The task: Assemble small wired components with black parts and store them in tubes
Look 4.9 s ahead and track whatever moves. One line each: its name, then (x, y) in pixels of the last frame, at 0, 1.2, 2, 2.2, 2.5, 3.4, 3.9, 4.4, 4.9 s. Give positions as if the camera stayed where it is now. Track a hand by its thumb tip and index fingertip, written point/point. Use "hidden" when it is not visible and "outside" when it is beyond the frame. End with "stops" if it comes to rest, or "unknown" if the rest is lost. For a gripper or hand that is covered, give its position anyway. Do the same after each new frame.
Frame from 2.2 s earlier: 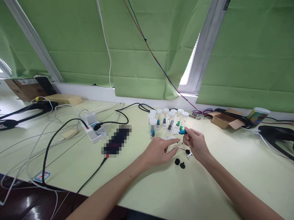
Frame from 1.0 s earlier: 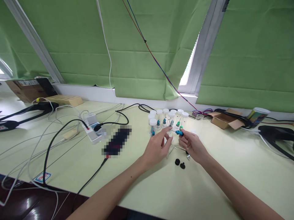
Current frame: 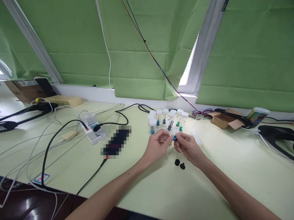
blue component with thin wires: (175, 138) (174, 141) (174, 141) (174, 139) (175, 136) (176, 143) (175, 146) (173, 148) (172, 150)
left hand: (174, 137)/(170, 140) (175, 137)/(169, 141) (174, 135)/(170, 141) (173, 134)/(172, 138) (170, 134)/(168, 132) (175, 141)/(174, 144) (174, 142)/(176, 145) (175, 144)/(178, 147) (178, 143)/(178, 147)
right hand: (177, 135)/(178, 143) (176, 137)/(178, 145) (175, 136)/(177, 146) (176, 135)/(177, 145) (179, 132)/(179, 142) (174, 135)/(174, 146) (171, 138)/(174, 149) (172, 142)/(173, 151) (178, 138)/(175, 139)

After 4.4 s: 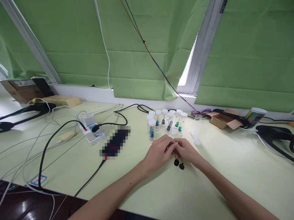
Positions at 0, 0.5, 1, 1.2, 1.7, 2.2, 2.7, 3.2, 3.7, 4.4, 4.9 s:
blue component with thin wires: (173, 148) (171, 150) (170, 152) (168, 152) (169, 151) (171, 149) (172, 151) (172, 151) (172, 150) (169, 147) (169, 145)
left hand: (174, 144)/(177, 147) (177, 144)/(177, 148) (176, 141)/(173, 146) (175, 140)/(172, 144) (176, 140)/(171, 141) (176, 141)/(171, 141) (178, 144)/(172, 142) (174, 144)/(177, 145) (170, 144)/(176, 143) (168, 140)/(172, 137) (165, 137)/(168, 137)
right hand: (172, 142)/(173, 151) (177, 138)/(174, 139) (196, 127)/(202, 119) (198, 126)/(205, 118) (197, 127)/(206, 118) (199, 127)/(207, 119) (198, 128)/(207, 120) (198, 126)/(207, 121) (195, 127)/(203, 123) (176, 140)/(174, 137) (172, 150)/(171, 150)

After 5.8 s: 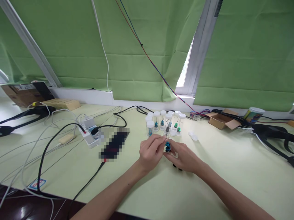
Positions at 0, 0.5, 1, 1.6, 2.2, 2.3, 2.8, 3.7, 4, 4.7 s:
blue component with thin wires: (168, 147) (172, 146) (173, 145) (175, 147) (176, 148) (176, 149) (177, 150) (176, 150) (177, 150) (179, 149)
left hand: (164, 140)/(166, 141) (166, 141)/(169, 140) (168, 137)/(171, 141) (172, 138)/(172, 140) (172, 141)/(170, 139) (172, 141)/(169, 139) (173, 142)/(168, 139) (171, 140)/(168, 139) (169, 137)/(170, 135) (172, 141)/(176, 134)
right hand: (166, 154)/(166, 150) (167, 151)/(167, 147) (168, 148)/(166, 141) (168, 147)/(168, 141) (168, 147)/(167, 141) (168, 147)/(166, 141) (167, 148)/(166, 142) (167, 150)/(166, 144) (168, 150)/(166, 142) (169, 146)/(169, 139)

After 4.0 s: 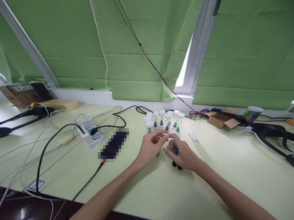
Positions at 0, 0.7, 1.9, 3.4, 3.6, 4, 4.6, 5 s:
blue component with thin wires: (176, 150) (178, 148) hidden (175, 145) (171, 143) (160, 135) (162, 137) (162, 138)
clear plastic tube: hidden hidden hidden (172, 148) (172, 142) (163, 130) stops
left hand: (169, 137)/(169, 135) (171, 140)/(175, 134) (175, 146)/(178, 139) (178, 154)/(176, 137) (173, 148)/(175, 137) (165, 138)/(163, 134) (166, 140)/(164, 137) (166, 140)/(164, 136)
right hand: (167, 150)/(165, 142) (168, 146)/(168, 138) (171, 147)/(170, 133) (178, 135)/(182, 131) (182, 133)/(180, 130) (173, 139)/(170, 137) (172, 144)/(173, 147) (173, 143)/(173, 145)

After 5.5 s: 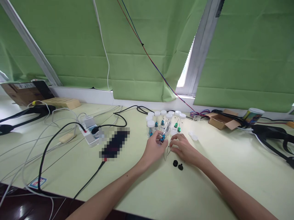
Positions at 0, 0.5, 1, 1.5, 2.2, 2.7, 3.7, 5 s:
blue component with thin wires: (163, 137) (163, 138) (164, 140) (163, 140) (164, 142) (166, 142) (164, 136) (162, 140)
clear plastic tube: (166, 131) (165, 132) (168, 136) (168, 135) (169, 137) (171, 137) (166, 130) (166, 135)
white tube cap: (172, 142) (172, 142) (172, 142) (172, 142) (172, 142) (172, 142) (172, 142) (177, 131)
thin metal rod: (168, 152) (169, 151) (174, 143) (179, 135) (177, 131) (178, 131) hidden hidden
right hand: (173, 147)/(171, 149) (175, 148)/(174, 151) (176, 147)/(174, 150) (183, 133)/(180, 135) (185, 132)/(179, 130) (187, 131)/(183, 129) (172, 146)/(169, 142) (178, 135)/(179, 127)

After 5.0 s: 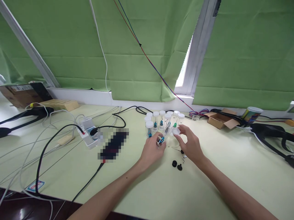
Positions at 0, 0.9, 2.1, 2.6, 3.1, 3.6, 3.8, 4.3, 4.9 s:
blue component with thin wires: (161, 141) (163, 143) (166, 150) (166, 152) stops
clear plastic tube: (165, 135) (168, 137) (172, 147) stops
white tube cap: (176, 131) (177, 131) (184, 140) (184, 142) (184, 142) (182, 142) stops
left hand: (165, 143)/(165, 140) (167, 146)/(167, 143) (170, 153)/(170, 150) (170, 154)/(170, 151) (169, 154)/(169, 151) (167, 153)/(168, 152) stops
right hand: (177, 135)/(178, 127) (181, 133)/(178, 128) (178, 137)/(178, 141) (178, 137)/(181, 144) (178, 138)/(181, 145) (172, 141)/(176, 144) (171, 141)/(176, 144) (172, 140)/(178, 145) (173, 139)/(178, 144)

